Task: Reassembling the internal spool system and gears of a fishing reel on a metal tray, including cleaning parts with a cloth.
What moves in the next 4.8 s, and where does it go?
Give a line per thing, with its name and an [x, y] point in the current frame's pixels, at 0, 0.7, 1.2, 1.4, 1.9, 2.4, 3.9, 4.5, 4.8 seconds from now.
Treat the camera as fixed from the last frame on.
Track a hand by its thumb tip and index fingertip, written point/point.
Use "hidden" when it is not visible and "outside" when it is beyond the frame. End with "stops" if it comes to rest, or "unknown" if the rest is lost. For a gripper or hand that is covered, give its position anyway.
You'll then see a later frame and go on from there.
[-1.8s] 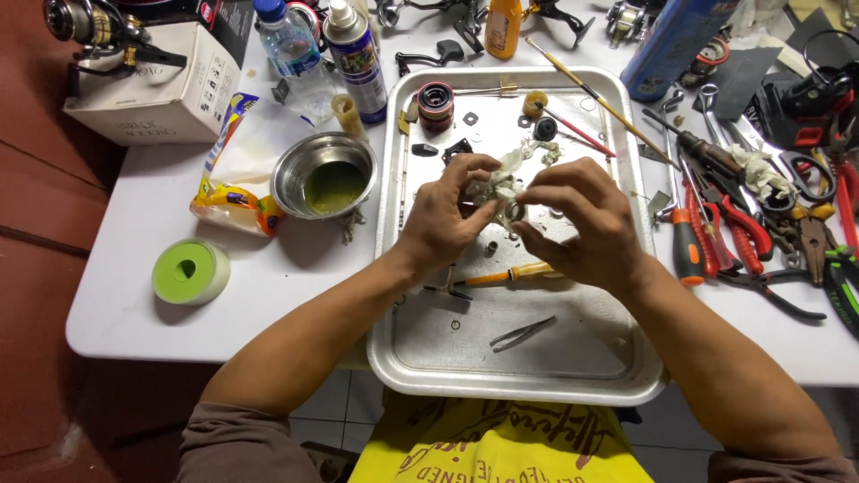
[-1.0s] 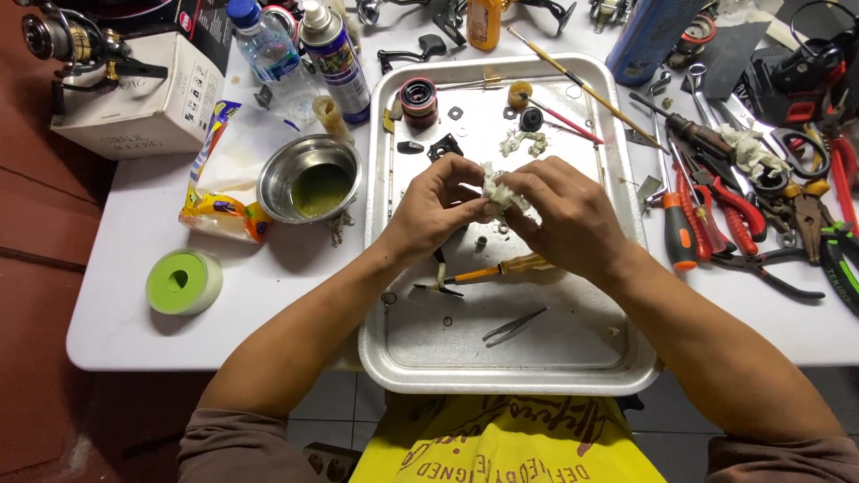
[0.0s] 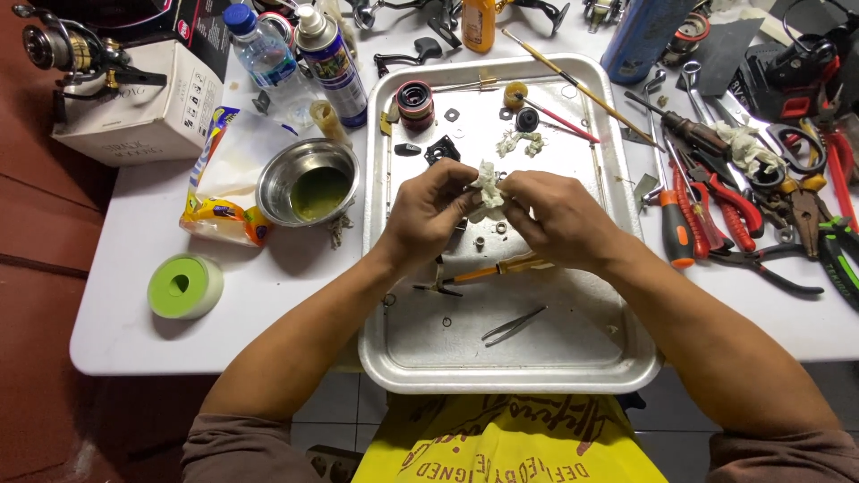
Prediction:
crumpled white cleaning cloth: [489, 192] [490, 204] [489, 198] [497, 206] [512, 206] [513, 193] [514, 185] [521, 183] [524, 201]
small cylindrical metal bearing: hidden hidden hidden hidden [473, 193] [475, 175] [474, 173] [459, 166] [468, 180]
left hand: [478, 193]/[482, 183] [485, 193]/[482, 188] [479, 199]/[485, 154] [473, 207]/[500, 172] [488, 204]/[497, 188] [466, 178]/[485, 163] [463, 175]/[484, 163] [448, 162]/[478, 150] [457, 175]/[487, 170]
right hand: [502, 203]/[503, 205] [494, 212]/[498, 189] [501, 204]/[497, 178] [503, 203]/[498, 177] [495, 201]/[489, 180] [501, 197]/[503, 181] [526, 177]/[499, 158] [518, 178]/[524, 164] [513, 178]/[519, 179]

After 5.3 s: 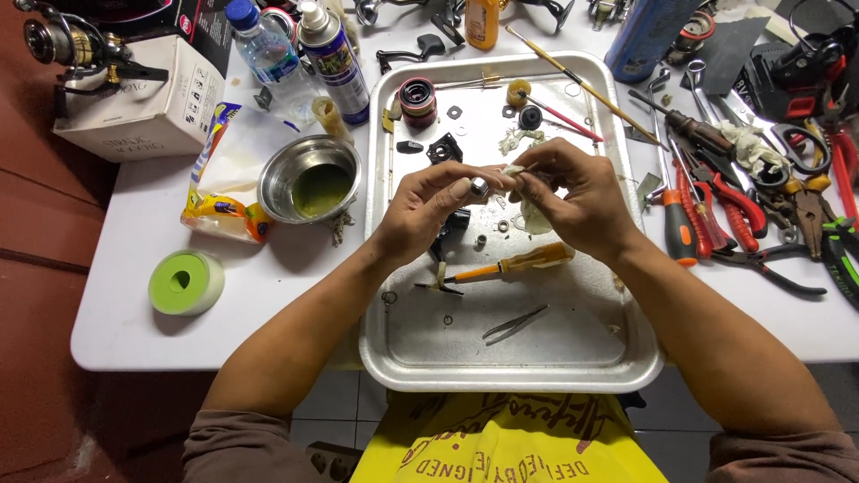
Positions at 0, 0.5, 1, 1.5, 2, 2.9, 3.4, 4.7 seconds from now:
crumpled white cleaning cloth: [532, 207] [527, 204] [523, 207] [533, 224] [523, 196] [529, 209] [525, 223] [523, 225]
small cylindrical metal bearing: [478, 186] [470, 174] [461, 163] [490, 199] [467, 163] [492, 196] [497, 190] [494, 189]
left hand: [470, 180]/[498, 179] [460, 171]/[487, 163] [449, 159]/[476, 152] [482, 201]/[503, 189] [459, 159]/[479, 156] [487, 194]/[487, 179] [496, 199]/[498, 177] [488, 198]/[495, 175]
right hand: [514, 173]/[508, 166] [507, 182]/[503, 152] [517, 189]/[507, 173] [515, 186]/[504, 175] [507, 188]/[500, 179] [504, 199]/[496, 188] stops

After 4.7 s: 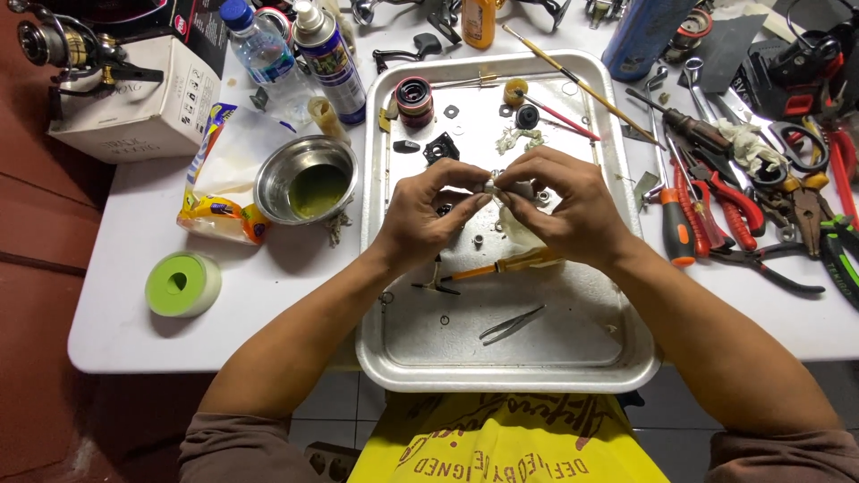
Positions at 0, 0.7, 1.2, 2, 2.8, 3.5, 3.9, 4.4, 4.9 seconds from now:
crumpled white cleaning cloth: [519, 224] [510, 230] [519, 239] [519, 241] [531, 245] [529, 251] [530, 249] [532, 256] [537, 259]
left hand: [485, 197]/[491, 174] [483, 196]/[486, 187] [482, 199]/[488, 191] [483, 199]/[491, 193] [491, 208]/[494, 202] [485, 212]/[490, 206] [489, 211]/[493, 207] [491, 220]/[493, 217] [493, 222]/[494, 221]
right hand: [499, 194]/[495, 184] [496, 197]/[486, 176] [499, 193]/[486, 186] [497, 211]/[496, 183] [497, 196]/[497, 207] [496, 206]/[496, 218] [498, 195]/[491, 216] [497, 199]/[496, 232] [497, 201]/[497, 236]

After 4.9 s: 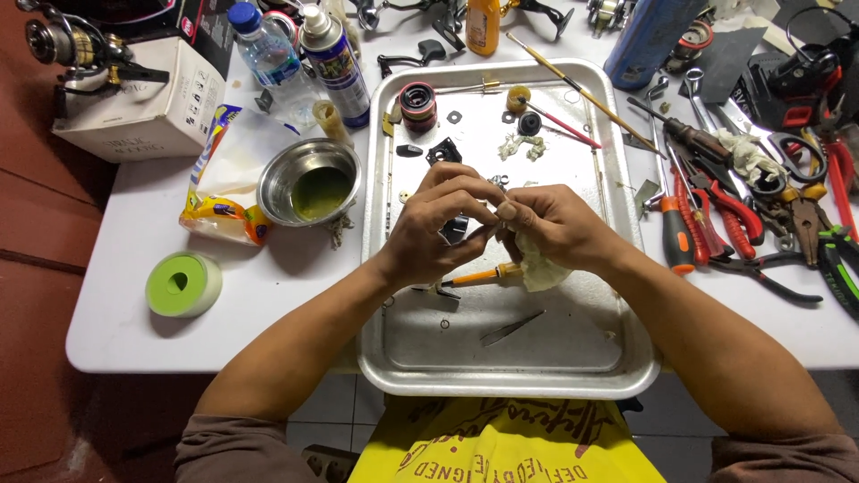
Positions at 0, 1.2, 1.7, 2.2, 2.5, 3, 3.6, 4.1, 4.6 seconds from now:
right hand: [499, 206]/[499, 241] [497, 218]/[487, 221] [500, 210]/[485, 220] [499, 214]/[484, 220] [499, 207]/[498, 251] [501, 204]/[497, 249] [501, 209]/[486, 225] [494, 219]/[483, 222] [497, 210]/[488, 230]

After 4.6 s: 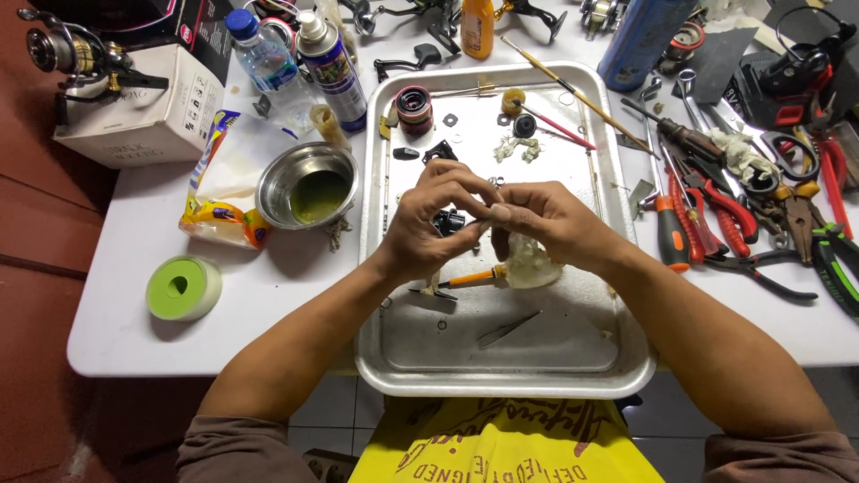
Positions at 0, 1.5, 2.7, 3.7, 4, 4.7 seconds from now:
crumpled white cleaning cloth: [530, 262] [534, 210] [509, 217] [483, 225] stops
left hand: [492, 225]/[491, 221] [477, 202]/[477, 174] [486, 216]/[467, 133] [477, 209]/[463, 128] [484, 225]/[478, 140] [484, 218]/[474, 135]
right hand: [491, 212]/[483, 231] [525, 168]/[517, 153] [487, 216]/[490, 205] [499, 223]/[472, 195] [494, 224]/[489, 213] [502, 215]/[488, 211]

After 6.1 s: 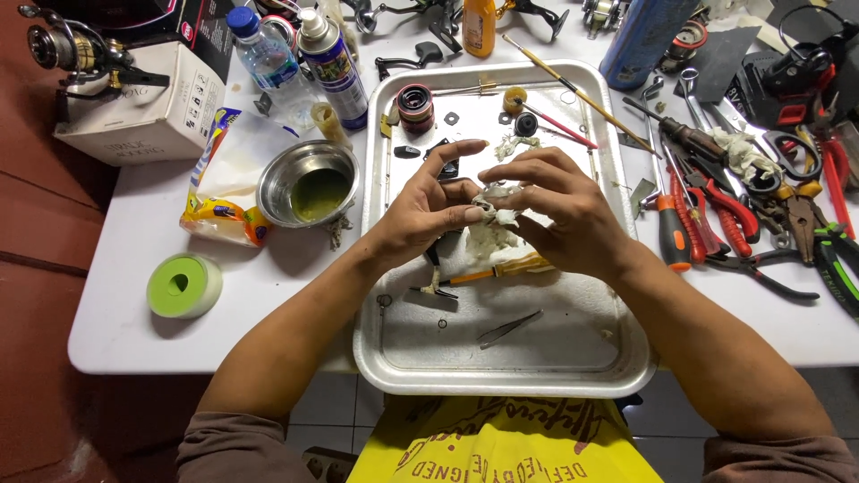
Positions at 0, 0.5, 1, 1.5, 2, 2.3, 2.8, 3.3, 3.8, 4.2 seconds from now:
crumpled white cleaning cloth: [491, 225] [489, 229] [492, 229] [489, 232] [484, 240] [482, 243] [487, 249] [486, 259] [484, 255] [478, 256]
left hand: [479, 214]/[479, 141] [486, 218]/[481, 142] [489, 217]/[483, 141] [486, 217]/[483, 142] [485, 213]/[484, 154] [488, 218]/[491, 212] [483, 217]/[484, 217] [487, 222]/[483, 228] [486, 218]/[492, 216] [485, 212]/[488, 219]
right hand: [503, 210]/[492, 208] [496, 212]/[496, 210] [510, 210]/[493, 211] [504, 212]/[491, 207] [501, 208]/[502, 208] [500, 211]/[496, 210] [494, 221]/[480, 210] stops

